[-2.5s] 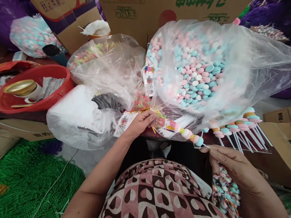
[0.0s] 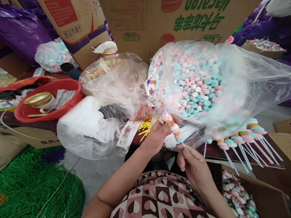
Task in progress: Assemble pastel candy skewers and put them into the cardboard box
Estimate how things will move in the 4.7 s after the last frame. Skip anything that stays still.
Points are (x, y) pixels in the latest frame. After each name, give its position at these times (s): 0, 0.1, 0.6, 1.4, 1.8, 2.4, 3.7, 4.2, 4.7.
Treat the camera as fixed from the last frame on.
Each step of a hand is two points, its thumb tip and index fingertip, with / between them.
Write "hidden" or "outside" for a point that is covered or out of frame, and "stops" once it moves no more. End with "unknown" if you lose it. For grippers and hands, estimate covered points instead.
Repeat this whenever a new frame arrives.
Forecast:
pastel candy skewer: (175, 128) (174, 129) (168, 133) (166, 134) (167, 131) (169, 132) (167, 130) (166, 133) (164, 131)
clear printed candy wrapper: (164, 113) (163, 114) (161, 122) (150, 115) (151, 114) (156, 115) (155, 115) (152, 120) (154, 119)
left hand: (170, 122)/(173, 119) (167, 125)/(171, 114) (160, 114)/(165, 119) (157, 116)/(161, 112) (165, 122)/(169, 127) (159, 118)/(161, 111) (166, 122)/(170, 126) (158, 115)/(160, 118) (163, 121)/(164, 123)
right hand: (184, 147)/(177, 146) (184, 149)/(177, 149) (178, 146)/(173, 150) (178, 144)/(178, 148) (178, 143)/(175, 145) (181, 147)/(180, 146) (177, 148)/(174, 148) (179, 149)/(175, 151) (177, 147)/(175, 153)

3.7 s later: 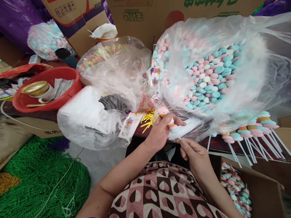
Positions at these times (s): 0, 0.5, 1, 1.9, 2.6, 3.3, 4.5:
clear printed candy wrapper: (159, 106) (157, 111) (159, 110) (158, 102) (160, 109) (154, 113) (155, 110)
left hand: (171, 114)/(175, 118) (164, 105)/(165, 109) (168, 112)/(168, 115) (166, 112)/(171, 116) (167, 116)/(173, 120) (155, 105)/(158, 107) (153, 104)/(159, 102)

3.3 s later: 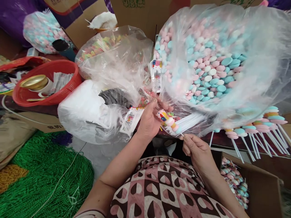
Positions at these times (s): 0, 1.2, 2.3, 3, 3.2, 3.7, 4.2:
pastel candy skewer: (170, 122) (170, 122) (173, 116) (172, 119) (175, 119) (174, 123) (172, 123)
clear printed candy wrapper: (156, 107) (157, 104) (163, 104) (156, 105) (157, 105) (157, 108) (158, 109)
left hand: (157, 98)/(160, 101) (155, 97)/(161, 95) (164, 104)/(169, 99) (154, 94)/(159, 94) (155, 96)/(156, 94) (154, 95)/(153, 95) (154, 97)/(154, 99)
right hand: (184, 136)/(180, 139) (182, 137)/(178, 136) (181, 133)/(177, 136) (183, 133)/(179, 134) (187, 133)/(183, 132) (187, 137)/(182, 140) (184, 136)/(181, 137)

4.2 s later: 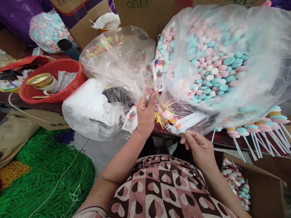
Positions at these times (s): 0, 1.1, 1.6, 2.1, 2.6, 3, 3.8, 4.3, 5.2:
pastel candy skewer: (173, 121) (168, 111) (167, 115) (165, 115) (164, 116) (172, 107) (177, 110) (177, 111) (181, 115)
clear printed candy wrapper: (160, 107) (164, 106) (161, 103) (158, 105) (161, 108) (170, 102) (178, 104) (178, 105) (183, 112)
left hand: (156, 94)/(156, 96) (179, 111)/(178, 112) (170, 103)/(171, 104) (166, 101)/(168, 105) (162, 98)/(167, 102) (178, 114)/(179, 112) (182, 120)/(179, 123) (180, 119)/(178, 124) (184, 121)/(178, 121)
right hand: (185, 134)/(182, 134) (179, 131)/(175, 131) (179, 132)/(173, 136) (177, 132)/(173, 138) (176, 133)/(173, 139) (179, 128)/(175, 132) (183, 120)/(178, 119) (184, 121)/(180, 120) (183, 126)/(181, 124)

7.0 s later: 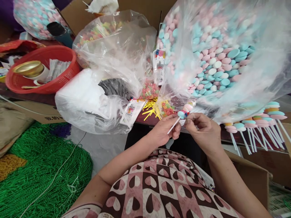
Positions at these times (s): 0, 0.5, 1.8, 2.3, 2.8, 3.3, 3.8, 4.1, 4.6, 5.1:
pastel candy skewer: (183, 113) (185, 112) (189, 116) (191, 119) (183, 119) (169, 108) (182, 108) (182, 112) (197, 124) (191, 122)
clear printed candy wrapper: (187, 108) (187, 107) (191, 112) (190, 115) (181, 115) (168, 106) (182, 106) (182, 112) (197, 124) (191, 120)
left hand: (182, 117)/(181, 121) (185, 118)/(182, 118) (189, 125)/(181, 125) (195, 133)/(188, 132) (192, 140)/(186, 142) (164, 114)/(169, 111) (182, 115)/(189, 124) (188, 122)/(186, 130) (207, 132)/(203, 132) (204, 138)/(195, 143)
right hand: (187, 120)/(185, 119) (185, 125)/(185, 125) (179, 136)/(182, 130) (193, 140)/(187, 140) (189, 133)/(186, 121) (176, 118)/(173, 122) (179, 123)/(175, 135) (188, 132)/(182, 135) (202, 149)/(191, 151) (192, 150)/(187, 157)

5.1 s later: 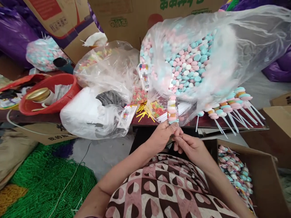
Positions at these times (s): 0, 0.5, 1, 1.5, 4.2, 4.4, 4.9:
pastel candy skewer: (172, 113) (173, 117) (172, 115) (119, 100) (145, 100) (155, 103) (156, 101)
clear printed candy wrapper: (172, 111) (175, 114) (175, 111) (118, 98) (145, 97) (156, 99) (156, 98)
gold twist tie: hidden hidden hidden hidden (146, 110) (152, 115) (154, 112)
left hand: (181, 122)/(179, 130) (175, 130)/(169, 138) (170, 126)/(169, 133) (124, 107)/(128, 113) (144, 106)/(145, 114) (152, 112)/(153, 121) (152, 107)/(155, 117)
right hand: (177, 136)/(177, 145) (170, 120)/(170, 117) (167, 116)/(169, 114) (143, 113)/(142, 114) (148, 110)/(149, 113) (152, 112)/(154, 113) (156, 111)/(157, 113)

